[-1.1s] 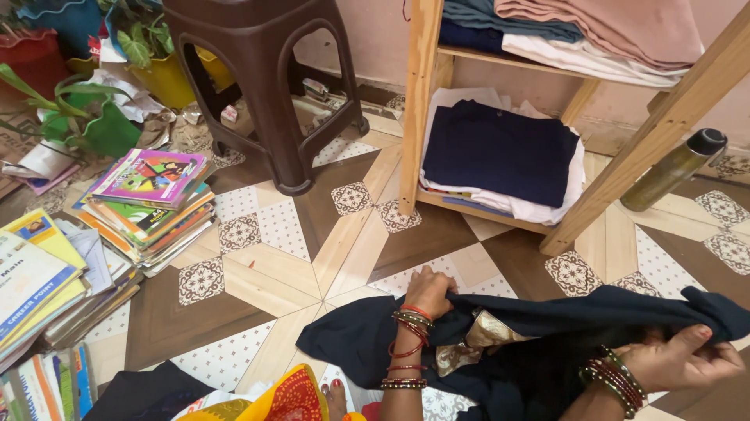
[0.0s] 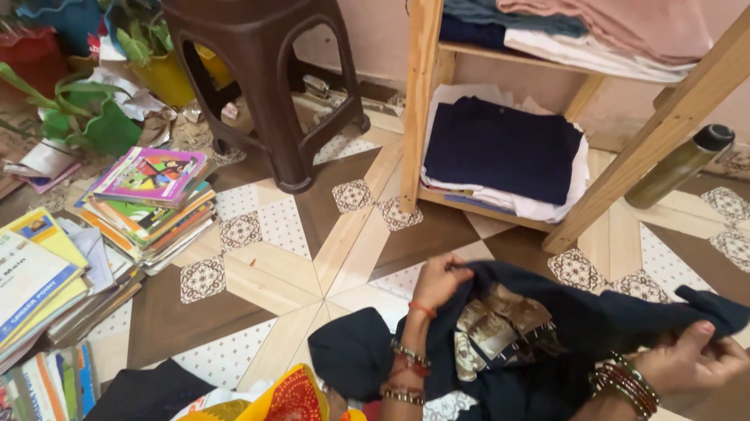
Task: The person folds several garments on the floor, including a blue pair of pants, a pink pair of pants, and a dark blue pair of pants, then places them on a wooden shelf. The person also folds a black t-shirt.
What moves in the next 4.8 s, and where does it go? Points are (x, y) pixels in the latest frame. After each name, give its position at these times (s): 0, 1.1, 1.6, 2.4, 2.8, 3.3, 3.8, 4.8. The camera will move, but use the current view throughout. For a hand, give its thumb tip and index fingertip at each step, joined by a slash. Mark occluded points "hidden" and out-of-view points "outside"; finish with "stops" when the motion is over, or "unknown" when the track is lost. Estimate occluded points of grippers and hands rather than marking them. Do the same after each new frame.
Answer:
black printed t-shirt: (527, 333) (545, 341) (568, 272) (546, 289) (548, 259) (437, 309) (395, 285) (510, 295)
left hand: (464, 270)/(460, 267) (447, 259)/(455, 251) (448, 211)/(450, 175) (400, 244)/(405, 238) (406, 216)/(406, 182) (417, 300)/(418, 255) (346, 275)/(321, 270) (347, 276)/(344, 277)
right hand: (701, 320)/(719, 332) (746, 347)/(747, 350) (657, 326)/outside (698, 334)/(695, 320) (680, 265)/(675, 256) (449, 302)/(443, 287) (450, 280)/(451, 259) (681, 265)/(702, 265)

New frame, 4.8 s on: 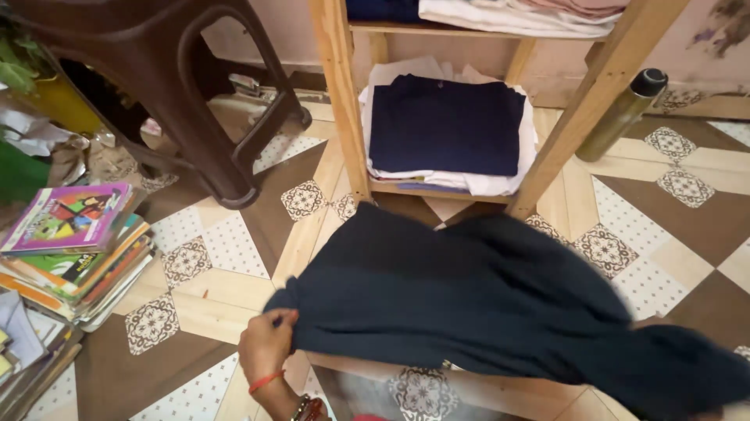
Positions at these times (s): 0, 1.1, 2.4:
black printed t-shirt: (469, 298) (436, 282) (390, 270)
left hand: (293, 309)/(290, 310) (309, 241)/(300, 239) (305, 289)/(335, 286)
right hand: (631, 237)/(651, 230) (556, 291)/(570, 288) (342, 311)/(346, 286)

